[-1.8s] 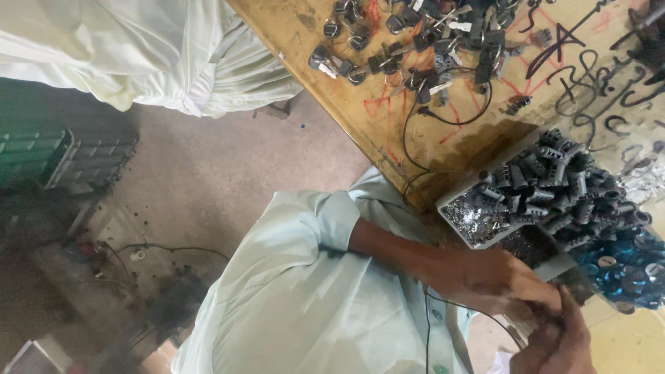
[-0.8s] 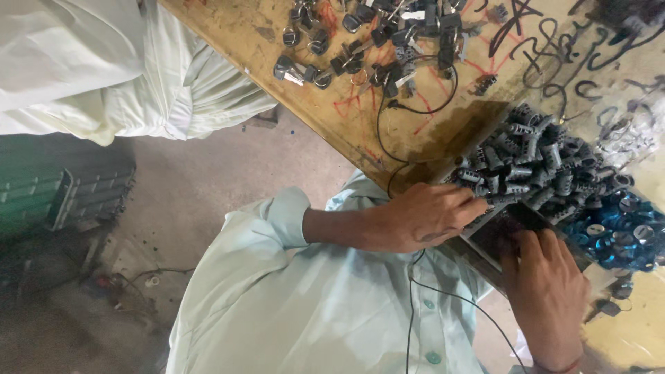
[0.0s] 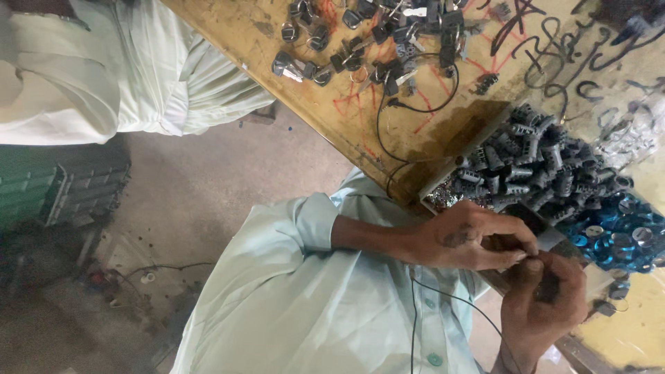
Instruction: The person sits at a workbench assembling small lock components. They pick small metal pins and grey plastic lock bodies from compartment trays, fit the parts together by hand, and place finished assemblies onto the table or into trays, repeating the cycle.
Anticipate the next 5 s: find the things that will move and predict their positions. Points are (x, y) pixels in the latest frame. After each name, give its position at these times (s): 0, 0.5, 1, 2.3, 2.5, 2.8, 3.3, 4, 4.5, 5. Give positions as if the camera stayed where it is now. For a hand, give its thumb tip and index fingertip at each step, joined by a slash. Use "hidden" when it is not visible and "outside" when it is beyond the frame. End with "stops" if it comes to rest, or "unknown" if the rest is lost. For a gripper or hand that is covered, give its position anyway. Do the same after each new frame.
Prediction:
small metal lock part: (533, 255) (541, 258) (542, 260) (496, 264) (493, 263) (500, 271) (494, 285) (482, 291) (533, 265) hidden
left hand: (519, 263)/(532, 252) (526, 270)/(536, 257) (523, 268)/(527, 267) (489, 263)/(491, 261) (488, 263)/(492, 258) (490, 269)/(495, 262) (488, 283)/(496, 275) (475, 287)/(487, 281) (510, 272)/(522, 265) (515, 276)/(525, 274)
right hand: (536, 262)/(537, 264) (548, 263)/(546, 265) (549, 265)/(542, 265) (539, 291)/(548, 287) (544, 293)/(549, 292) (532, 295)/(544, 293) (487, 298)/(500, 297) (481, 301)/(490, 297) (532, 277)/(539, 272) (535, 275)/(548, 271)

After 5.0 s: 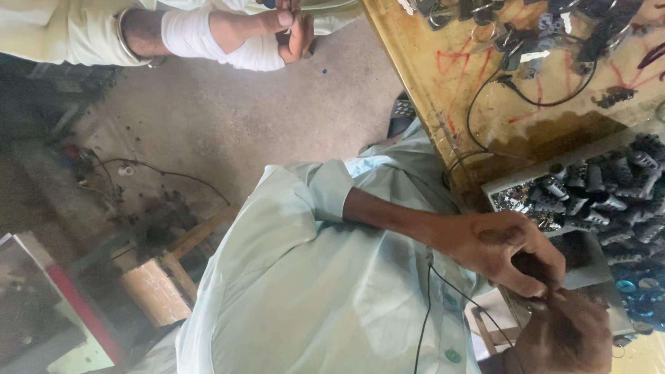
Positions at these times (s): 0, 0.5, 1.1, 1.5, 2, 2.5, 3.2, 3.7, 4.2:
left hand: (540, 299)/(546, 300) (542, 294)/(549, 296) (542, 295)/(542, 298) (552, 291)/(552, 294) (556, 296)/(554, 301) (554, 292)/(556, 298) (558, 295)/(559, 297) (562, 294)/(567, 297) (565, 296)/(569, 302)
right hand: (541, 302)/(559, 303) (548, 298)/(559, 303) (543, 283)/(553, 283) (552, 284)/(563, 279) (553, 282)/(554, 273) (556, 287)/(560, 287) (553, 292)/(556, 272) (559, 284)/(551, 275) (558, 281)/(558, 261)

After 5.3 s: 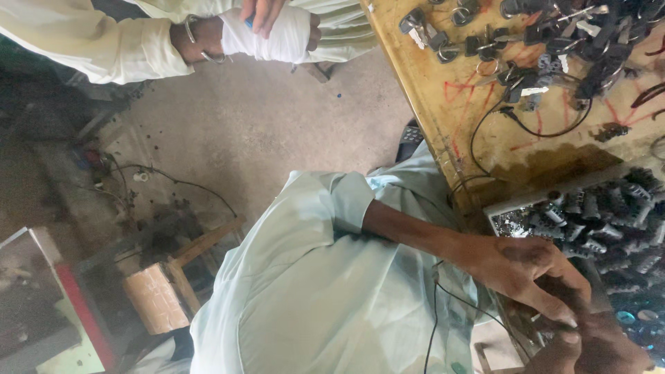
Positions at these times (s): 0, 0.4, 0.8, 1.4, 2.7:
right hand: (563, 315)/(558, 299) (570, 320)/(556, 293) (574, 327)/(580, 324) (572, 324)/(570, 319) (578, 328)/(560, 299)

